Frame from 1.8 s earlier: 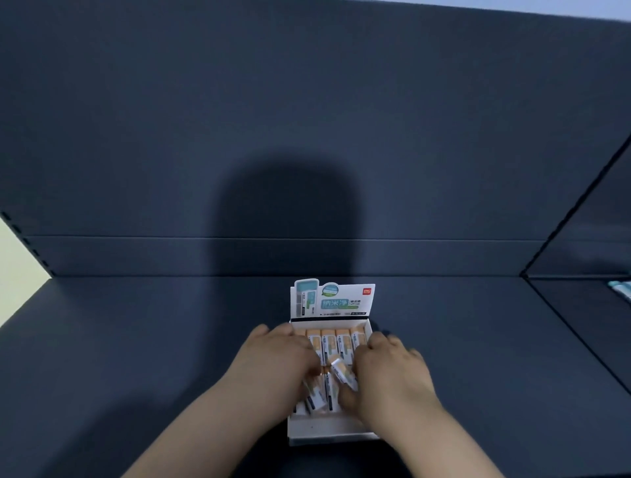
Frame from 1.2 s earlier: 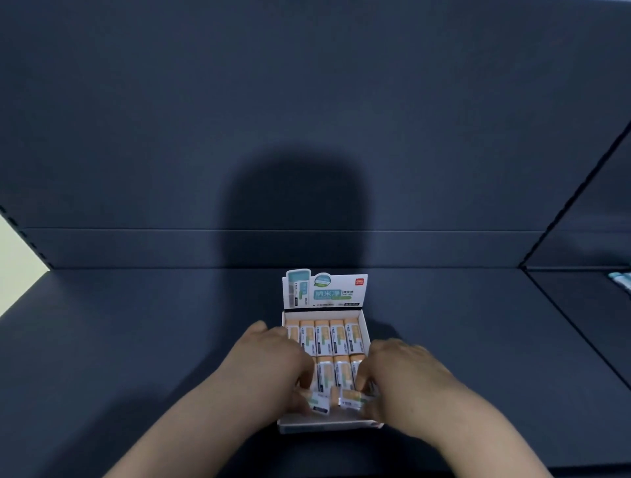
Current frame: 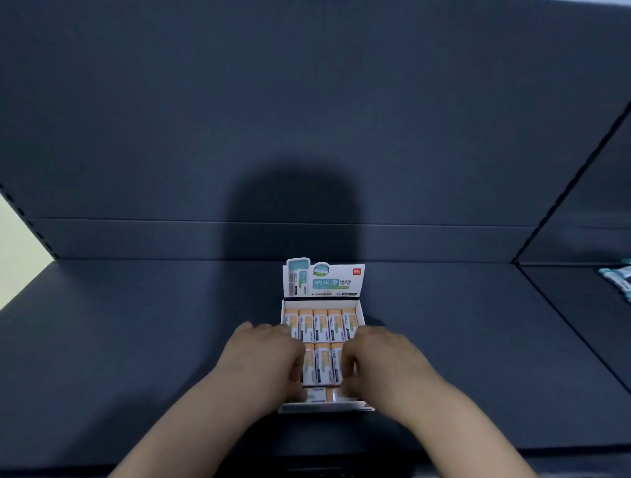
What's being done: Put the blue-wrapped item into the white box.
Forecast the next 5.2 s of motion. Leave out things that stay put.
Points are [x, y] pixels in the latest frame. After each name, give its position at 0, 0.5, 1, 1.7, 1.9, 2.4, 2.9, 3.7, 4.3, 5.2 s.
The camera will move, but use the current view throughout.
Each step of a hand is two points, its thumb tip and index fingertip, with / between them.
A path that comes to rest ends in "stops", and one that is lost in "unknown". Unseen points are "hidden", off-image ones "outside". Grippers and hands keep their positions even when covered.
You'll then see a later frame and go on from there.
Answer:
left hand: [308, 377]/[297, 359] [289, 332]/[287, 328] [315, 325]/[309, 293] [506, 403]/[496, 380] [541, 409]/[530, 395] [605, 397]/[566, 375] outside outside outside outside
right hand: [343, 370]/[341, 365] [360, 340]/[359, 334] [362, 342]/[370, 307] [558, 387]/[550, 354] [603, 378]/[580, 342] outside outside outside outside outside

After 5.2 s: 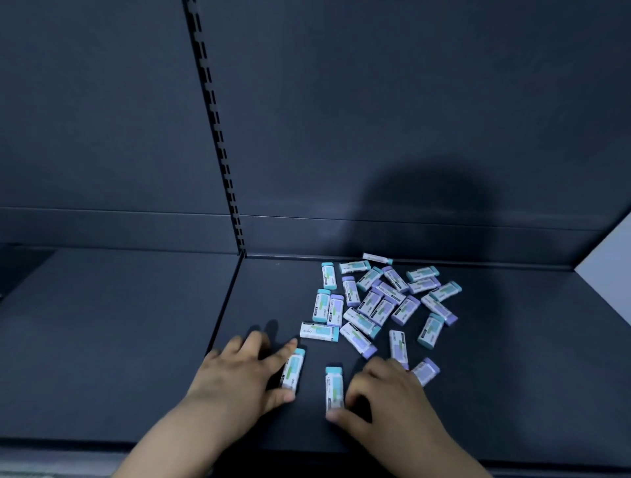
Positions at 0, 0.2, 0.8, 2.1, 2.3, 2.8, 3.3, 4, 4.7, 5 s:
blue-wrapped eraser: [293, 371] [291, 371] [288, 366] outside outside outside outside outside outside outside
blue-wrapped eraser: [334, 390] [332, 391] [321, 357] outside outside outside outside outside stops
left hand: [303, 382]/[304, 323] [299, 388]/[299, 320] [301, 389]/[293, 325] outside outside outside outside outside outside outside
right hand: [326, 418]/[348, 405] [327, 422]/[330, 348] [308, 380]/[314, 318] outside outside outside outside outside outside outside

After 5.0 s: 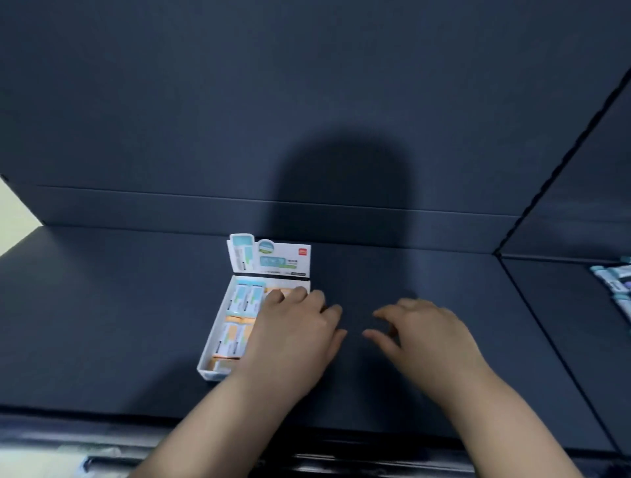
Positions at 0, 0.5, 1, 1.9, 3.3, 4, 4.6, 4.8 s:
left hand: [340, 335]/[325, 325] [447, 389]/[420, 379] [458, 385]/[447, 361] outside outside outside outside outside
right hand: [358, 318]/[362, 293] [473, 370]/[459, 339] [523, 388]/[520, 381] outside outside outside outside outside

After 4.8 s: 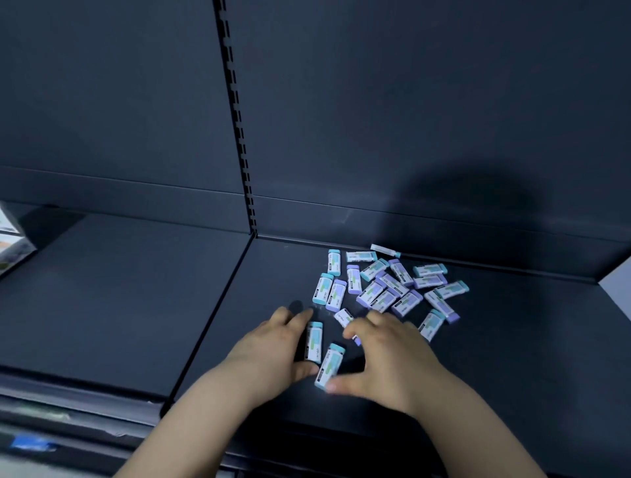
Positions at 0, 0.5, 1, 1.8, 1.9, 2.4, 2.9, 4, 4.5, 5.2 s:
blue-wrapped eraser: [314, 342] [311, 347] [264, 324] [78, 299] [71, 301] outside outside outside outside outside
blue-wrapped eraser: [329, 367] [335, 358] [279, 322] [104, 303] [94, 302] outside outside outside outside outside
left hand: [322, 361]/[315, 300] [321, 369]/[318, 315] [251, 371]/[250, 311] [53, 319]/[82, 278] [45, 322]/[73, 280] outside outside outside outside outside
right hand: [322, 380]/[336, 324] [320, 379]/[330, 323] [263, 340]/[274, 284] [77, 340]/[106, 284] [68, 339]/[96, 284] outside outside outside/[0, 227] outside/[6, 230] outside/[11, 234]

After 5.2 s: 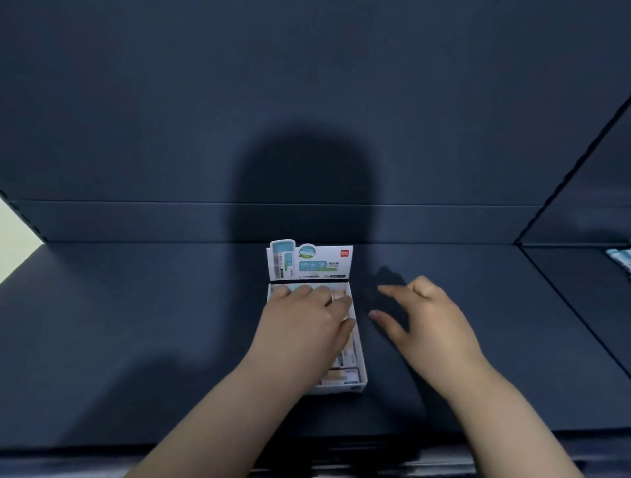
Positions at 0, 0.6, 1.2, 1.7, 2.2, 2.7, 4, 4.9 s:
left hand: [351, 321]/[341, 316] [554, 341]/[518, 321] outside/[630, 306] outside outside outside outside outside
right hand: [370, 314]/[378, 284] [559, 362]/[563, 338] outside outside outside outside outside outside

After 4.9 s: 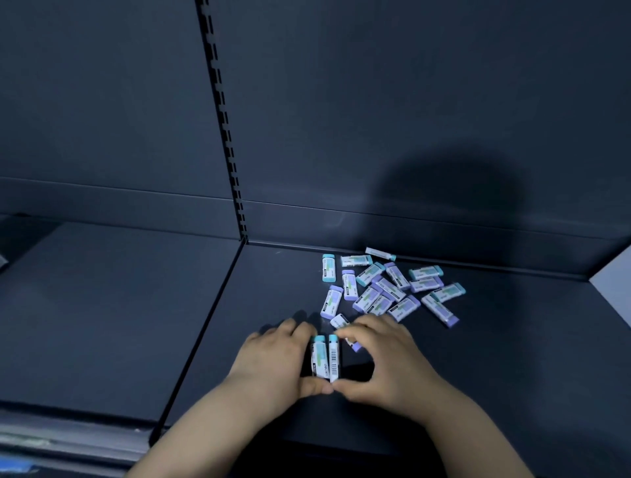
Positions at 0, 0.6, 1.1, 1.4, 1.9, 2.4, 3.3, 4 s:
blue-wrapped eraser: [319, 357] [320, 357] [317, 358] [273, 341] [79, 335] outside outside outside
blue-wrapped eraser: [334, 358] [361, 364] [350, 358] [294, 339] [62, 330] outside outside outside
left hand: [338, 379]/[319, 322] [337, 379]/[321, 320] [330, 376]/[325, 315] [286, 369]/[281, 303] [61, 393]/[74, 321] outside outside outside
right hand: [332, 388]/[326, 330] [342, 393]/[338, 326] [337, 381]/[345, 330] [287, 364]/[288, 306] [57, 360]/[81, 299] outside outside outside

